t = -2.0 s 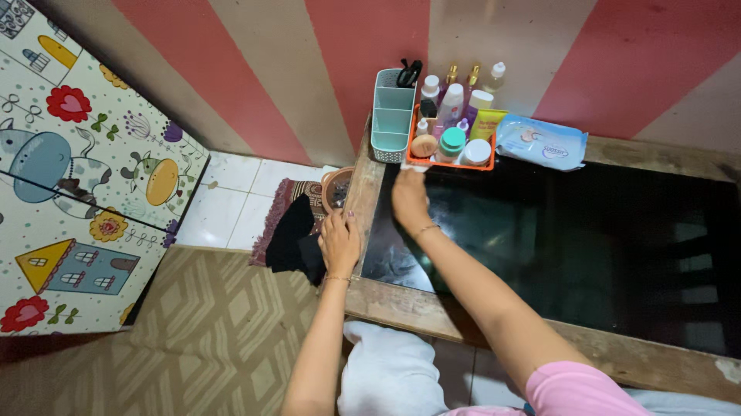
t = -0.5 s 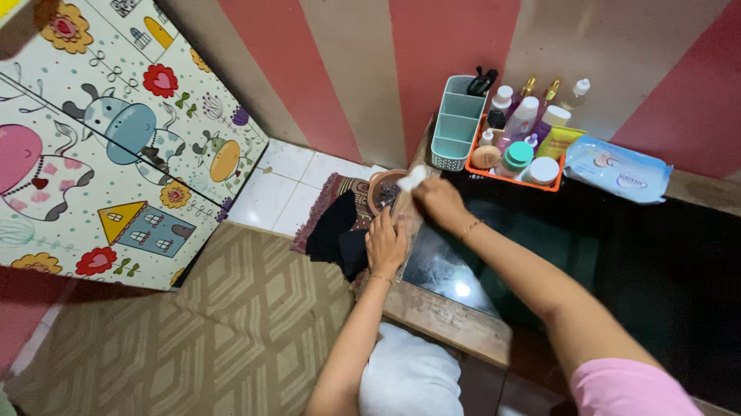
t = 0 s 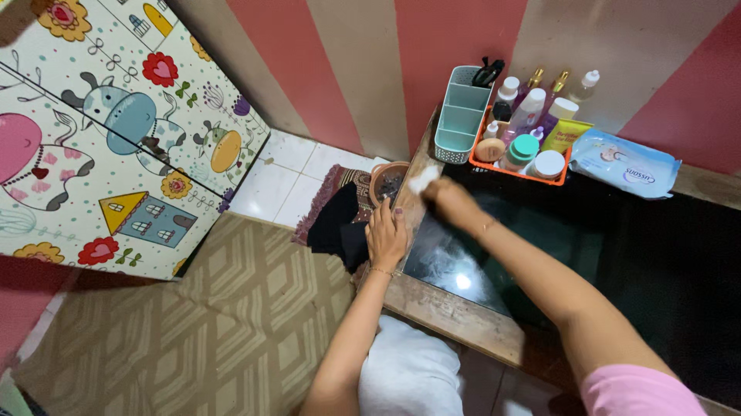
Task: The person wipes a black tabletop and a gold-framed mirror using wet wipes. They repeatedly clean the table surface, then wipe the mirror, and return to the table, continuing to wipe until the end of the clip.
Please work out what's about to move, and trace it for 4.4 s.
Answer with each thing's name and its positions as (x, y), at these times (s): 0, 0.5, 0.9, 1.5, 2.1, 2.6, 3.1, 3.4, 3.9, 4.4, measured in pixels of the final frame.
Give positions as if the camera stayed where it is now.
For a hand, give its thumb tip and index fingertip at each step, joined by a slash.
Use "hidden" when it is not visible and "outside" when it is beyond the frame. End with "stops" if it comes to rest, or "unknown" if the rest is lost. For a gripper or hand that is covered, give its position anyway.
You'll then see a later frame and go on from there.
white wet wipe: (424, 179) (414, 157) (405, 226) (407, 214) (383, 264) (380, 217) (429, 285) (447, 283) (433, 325) (527, 203)
left hand: (400, 211)/(387, 198) (397, 210)/(385, 196) (389, 213)/(372, 191) (379, 215)/(373, 194) (346, 204)/(363, 191) (342, 206)/(362, 190) (350, 205)/(366, 193) (361, 204)/(373, 192) (362, 205)/(373, 193) (382, 208)/(385, 197)
right hand: (432, 204)/(422, 199) (417, 183)/(410, 177) (424, 249)/(406, 244) (422, 229)/(410, 224) (393, 285)/(377, 277) (393, 239)/(380, 234) (458, 298)/(438, 299) (472, 302)/(449, 301) (460, 337)/(451, 339) (523, 237)/(513, 219)

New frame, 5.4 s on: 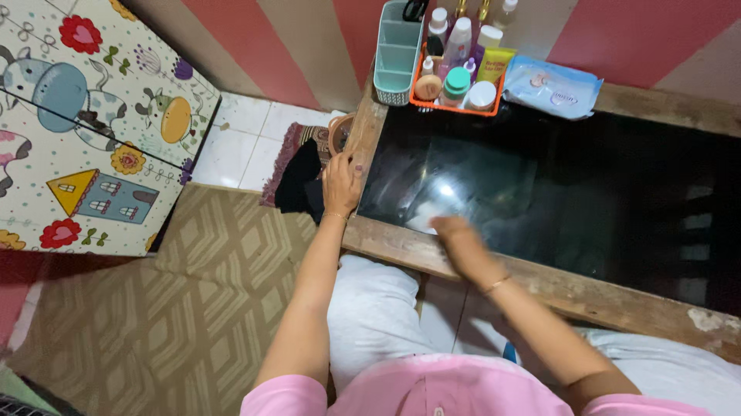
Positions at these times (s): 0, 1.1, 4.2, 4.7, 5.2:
white wet wipe: (426, 218) (450, 130) (528, 121) (622, 156) (575, 176)
left hand: (359, 164)/(350, 151) (357, 163)/(349, 151) (355, 163)/(347, 150) (368, 167)/(355, 153) (393, 177)/(387, 162)
right hand: (444, 231)/(436, 221) (455, 139)/(451, 142) (528, 126)/(523, 135) (620, 157)/(611, 158) (580, 193)/(574, 200)

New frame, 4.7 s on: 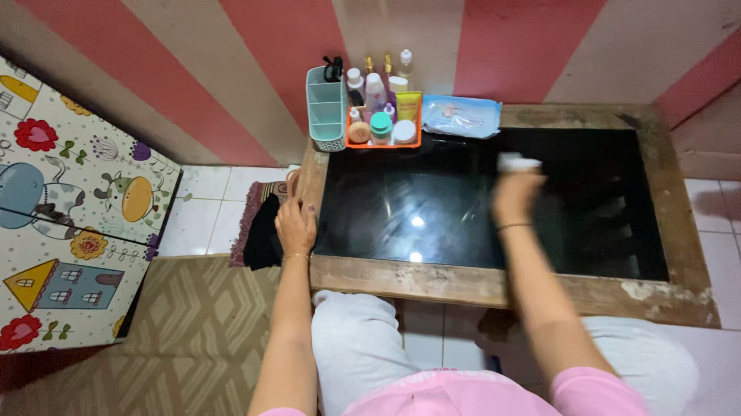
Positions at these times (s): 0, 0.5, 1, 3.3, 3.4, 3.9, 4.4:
white wet wipe: (519, 164) (489, 187) (417, 224) (563, 160) (475, 184) (630, 136) (519, 126)
left hand: (311, 207)/(298, 198) (333, 213)/(326, 200) (345, 217)/(337, 203) (418, 197)/(414, 174) stops
right hand: (516, 165)/(512, 167) (496, 200)/(494, 207) (419, 238)/(414, 229) (557, 173)/(554, 180) (484, 197)/(483, 203) (611, 140)/(610, 144) (527, 138)/(526, 143)

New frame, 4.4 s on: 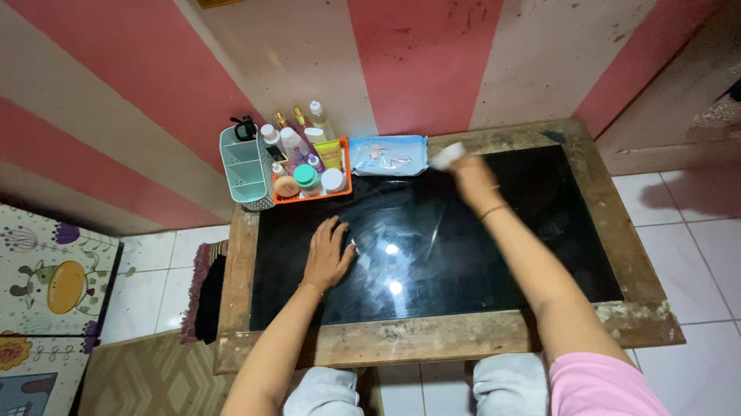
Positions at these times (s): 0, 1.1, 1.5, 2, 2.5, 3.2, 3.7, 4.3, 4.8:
white wet wipe: (447, 156) (467, 205) (511, 144) (445, 246) (491, 158) (483, 147) (370, 192) (384, 208) (361, 216)
right hand: (456, 167)/(458, 172) (466, 217)/(466, 222) (519, 153)/(522, 155) (466, 267)/(450, 254) (488, 164)/(486, 173) (481, 151)/(488, 151) (377, 206)/(381, 204) (399, 224)/(398, 223) (375, 229)/(367, 226)

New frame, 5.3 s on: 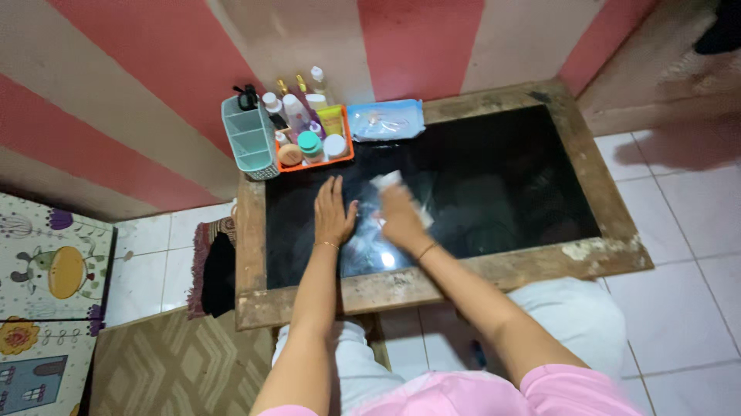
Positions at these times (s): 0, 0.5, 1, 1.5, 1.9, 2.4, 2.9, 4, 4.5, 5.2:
white wet wipe: (388, 183) (536, 176) (465, 204) (399, 207) (576, 146) (602, 180) (505, 199) (472, 120) (537, 100) (563, 83)
left hand: (355, 202)/(338, 177) (371, 211)/(360, 184) (406, 218)/(393, 196) (413, 231)/(403, 208) (417, 228)/(403, 205) (424, 231)/(413, 206) (423, 228)/(411, 204) stops
right hand: (375, 213)/(383, 189) (504, 184)/(526, 173) (456, 231)/(465, 212) (398, 245)/(392, 216) (546, 161)/(567, 143) (583, 206)/(598, 182) (528, 240)/(512, 210) (460, 154)/(470, 123) (518, 122)/(534, 98) (540, 97)/(553, 82)

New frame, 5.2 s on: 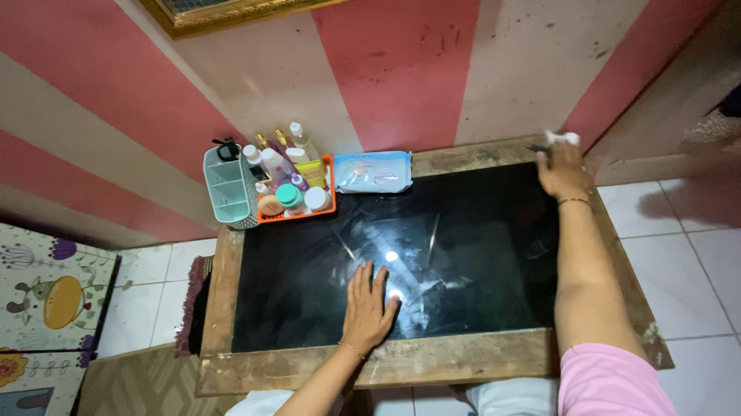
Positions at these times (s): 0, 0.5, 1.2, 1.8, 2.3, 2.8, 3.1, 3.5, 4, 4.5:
white wet wipe: (562, 139) (629, 237) (461, 266) (388, 287) (395, 300) (425, 315) (435, 326) (498, 301) (400, 307) (392, 297)
white wet wipe: hidden hidden hidden hidden (330, 342) (339, 327) (357, 319) (380, 297) (317, 342) (317, 342)
left hand: (396, 297)/(381, 268) (397, 297)/(383, 268) (412, 288)/(417, 273) (332, 261)/(347, 263) (352, 268)/(357, 270) (352, 275)/(361, 267) (371, 277)/(379, 276) (361, 286)/(341, 275) (395, 292)/(405, 292) (377, 283)/(379, 283)
right hand: (535, 152)/(551, 136) (593, 249)/(621, 238) (479, 260)/(461, 241) (406, 263)/(403, 262) (390, 279)/(382, 278) (397, 268)/(386, 266) (416, 260)/(402, 262) (447, 256)/(469, 233) (395, 300)/(392, 265) (401, 278)/(408, 283)

